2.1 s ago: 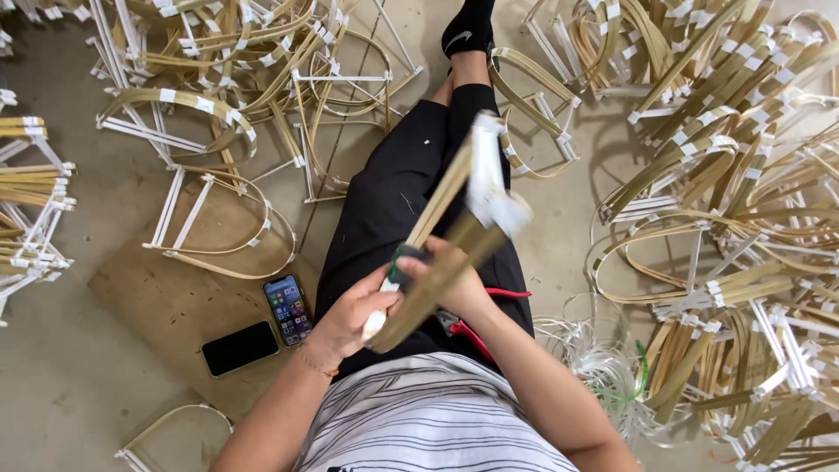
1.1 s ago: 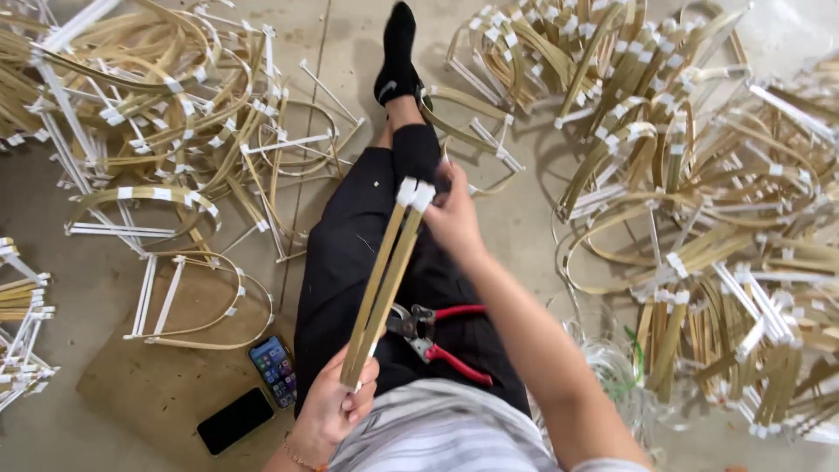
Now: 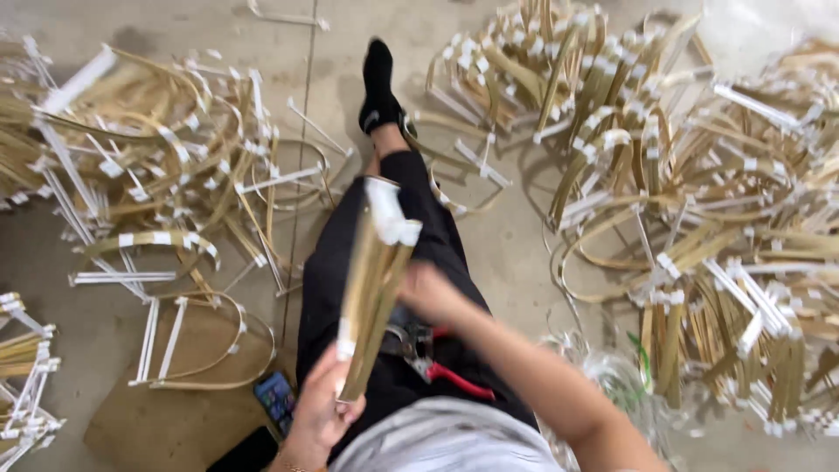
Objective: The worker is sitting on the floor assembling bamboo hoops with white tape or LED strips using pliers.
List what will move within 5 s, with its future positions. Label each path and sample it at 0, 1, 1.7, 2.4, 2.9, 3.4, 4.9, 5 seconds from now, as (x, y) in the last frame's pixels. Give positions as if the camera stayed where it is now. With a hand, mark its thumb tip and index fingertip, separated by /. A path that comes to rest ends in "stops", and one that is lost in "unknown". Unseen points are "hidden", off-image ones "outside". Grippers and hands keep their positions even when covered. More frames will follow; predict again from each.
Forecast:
U-shaped bamboo hoop with white crossbar: (372, 288) (406, 302) (380, 309) (419, 292) (418, 291) (409, 276) (389, 357) (376, 364)
left hand: (354, 359)/(362, 338) (376, 370)/(394, 346) (367, 379)/(387, 360) (379, 352)/(397, 342) (386, 352)/(403, 344) (381, 339)/(393, 327) (384, 336)/(392, 311) (382, 335)/(395, 315)
right hand: (390, 270)/(388, 263) (412, 262)/(413, 250) (397, 272)/(402, 241) (386, 308)/(398, 248) (415, 245)/(415, 241) (385, 309)/(384, 289) (377, 297)/(402, 246) (386, 290)/(400, 260)

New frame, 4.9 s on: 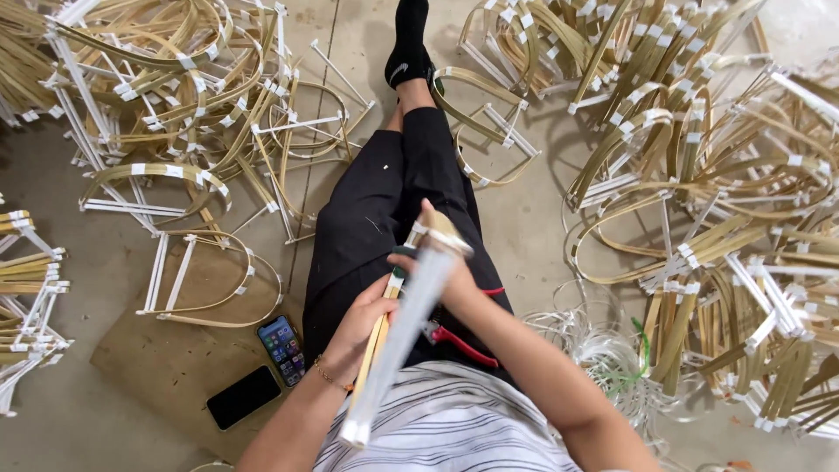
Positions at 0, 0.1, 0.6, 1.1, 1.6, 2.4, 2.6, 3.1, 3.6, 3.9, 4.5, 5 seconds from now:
U-shaped bamboo hoop with white crossbar: (400, 321) (386, 326) (410, 287) (434, 254) (399, 237) (381, 242) (420, 249) (418, 256) (361, 239) (70, 53) (265, 67) (265, 67)
U-shaped bamboo hoop with white crossbar: (494, 148) (494, 148) (494, 148) (494, 148) (494, 148) (494, 148) (494, 148) (494, 148) (494, 148) (489, 145) (467, 184) (410, 228)
dark gray and green sanding cloth: (406, 260) (407, 259) (408, 257) (400, 275) (409, 267) (564, 348) (541, 344) stops
left hand: (396, 300)/(406, 276) (395, 298)/(409, 280) (388, 294)/(400, 261) (391, 303)/(397, 275) (394, 307)/(403, 293) (399, 308)/(425, 299) (423, 323)/(450, 325) (356, 232)/(350, 203) (307, 215)/(311, 198) (115, 137)/(101, 136) (361, 239)/(378, 241) (331, 215)/(346, 238)
right hand: (394, 259)/(425, 210) (403, 254)/(420, 225) (427, 264)/(418, 236) (391, 276)/(414, 224) (398, 269)/(400, 250) (538, 309)/(548, 289) (506, 265)/(492, 228) (494, 245)/(478, 228) (483, 239)/(475, 216) (475, 186)/(480, 174) (479, 225)/(486, 234) (478, 232)/(482, 197)

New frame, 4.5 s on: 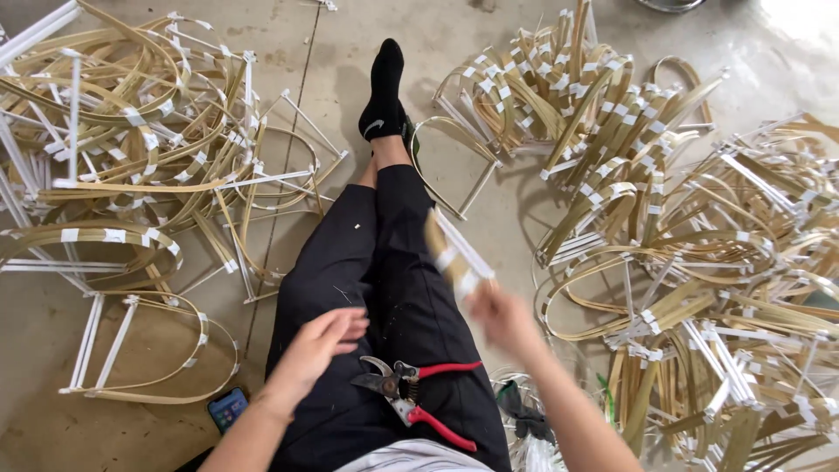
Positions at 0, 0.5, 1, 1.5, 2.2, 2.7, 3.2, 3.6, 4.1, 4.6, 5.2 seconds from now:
U-shaped bamboo hoop with white crossbar: (456, 258) (400, 319) (395, 364) (385, 377) (316, 445) (313, 462) (314, 419) (251, 456) outside outside outside
red-handled pruning shears: (413, 391) (413, 391) (413, 391) (413, 391) (413, 391) (413, 391) (413, 391) (437, 381) (472, 386) (458, 412) (461, 411)
left hand: (341, 313)/(359, 310) (312, 299)/(328, 326) (329, 317)/(317, 283) (311, 311)/(321, 285) (389, 419)/(382, 417) (402, 468)/(388, 456) (311, 342)/(307, 303) (308, 340)/(330, 328) (377, 368)/(397, 343) (400, 380)/(413, 372) (407, 374)/(424, 378)
right hand: (466, 300)/(472, 308) (472, 323)/(476, 284) (468, 356)/(452, 330) (456, 432)/(446, 389) (420, 413)/(420, 431) (415, 448)/(416, 450) (438, 415)/(432, 342) (461, 406)/(453, 344) (480, 447)/(455, 393) (475, 468)/(450, 380) (482, 464)/(452, 377)

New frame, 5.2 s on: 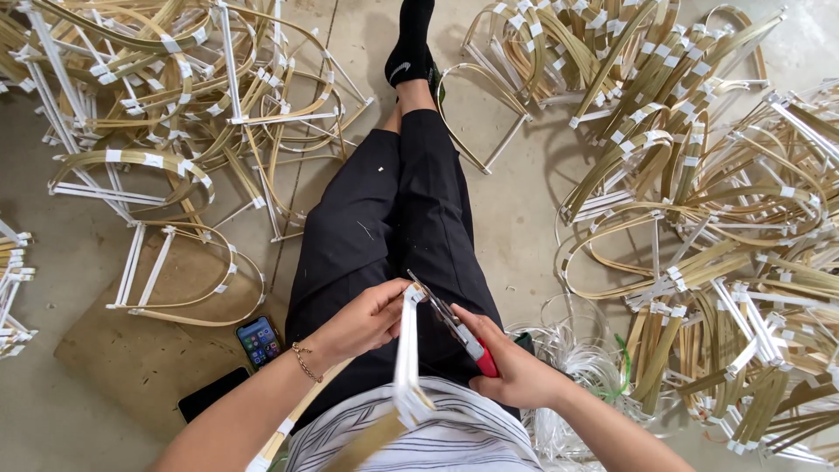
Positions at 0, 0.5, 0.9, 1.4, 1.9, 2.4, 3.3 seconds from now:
U-shaped bamboo hoop with white crossbar: (354, 400) (354, 400) (343, 326) (373, 350) (327, 387) (355, 398) (370, 409)
red-handled pruning shears: (459, 334) (450, 326) (467, 269) (440, 247) (466, 297) (448, 332) (456, 329)
left hand: (409, 299)/(426, 305) (406, 302)/(419, 308) (341, 238)/(351, 225) (374, 266)/(383, 240) (386, 280)/(397, 293) (399, 293)/(404, 306) (398, 294)/(410, 296)
right hand: (477, 385)/(453, 305) (462, 370)/(445, 306) (450, 322)/(444, 294) (423, 291)/(416, 259) (473, 338)/(464, 307) (463, 363)/(461, 349) (471, 378)/(448, 300)

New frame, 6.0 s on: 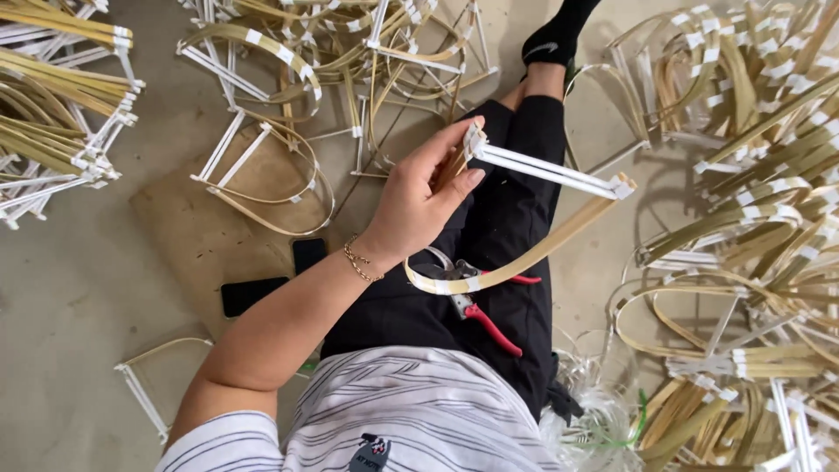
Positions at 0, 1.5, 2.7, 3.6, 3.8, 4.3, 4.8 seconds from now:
U-shaped bamboo hoop with white crossbar: (505, 216) (516, 278) (526, 279) (546, 258) (553, 292) (560, 286) (523, 309)
dark gray and green sanding cloth: (564, 400) (532, 377) (523, 251) (531, 279) (541, 256) (624, 229) (560, 263)
left hand: (475, 172)/(475, 121) (448, 328)/(471, 308) (461, 302)/(483, 285) (473, 281)/(497, 277) (480, 310)/(502, 292) (475, 303)/(493, 279) (478, 299)/(495, 283)
right hand: outside/(703, 426) (535, 390)/(546, 383) (544, 247)/(576, 220) (510, 272)/(505, 260) (538, 263)/(547, 244) (575, 241)/(587, 220) (542, 260)/(548, 253)

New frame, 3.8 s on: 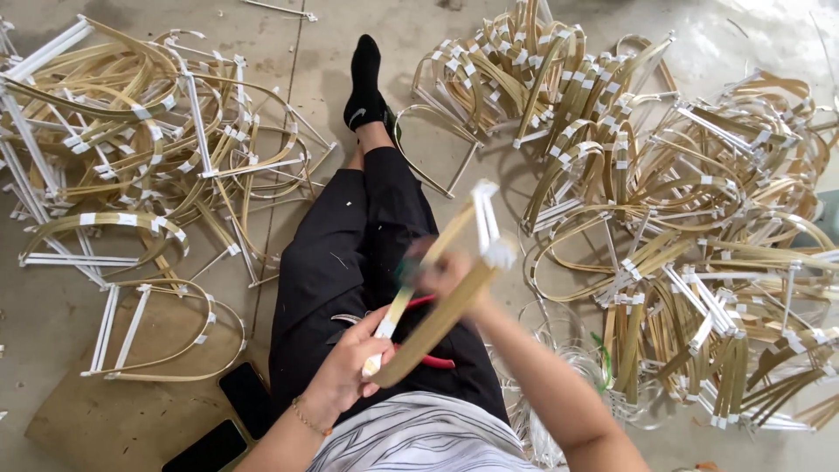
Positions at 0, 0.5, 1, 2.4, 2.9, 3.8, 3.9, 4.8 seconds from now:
U-shaped bamboo hoop with white crossbar: (439, 288) (444, 280) (427, 315) hidden hidden hidden hidden hidden
U-shaped bamboo hoop with white crossbar: hidden hidden hidden hidden (562, 339) (473, 239) (427, 240) (403, 255)
dark gray and green sanding cloth: (413, 266) (457, 212) (427, 264) (578, 389) stops
left hand: (388, 338)/(404, 311) (383, 334)/(393, 305) (384, 329)/(397, 307) (207, 212)/(219, 220) (281, 284)/(289, 282) (385, 291)/(383, 258) (398, 289)/(398, 262) (384, 281)/(393, 278)
right hand: (419, 271)/(419, 252) (437, 238)/(438, 217) (419, 268)/(422, 259) (525, 349)/(534, 345) (543, 322)/(550, 316) (553, 273)/(528, 285) (553, 278)/(524, 291) (516, 315)/(489, 322)

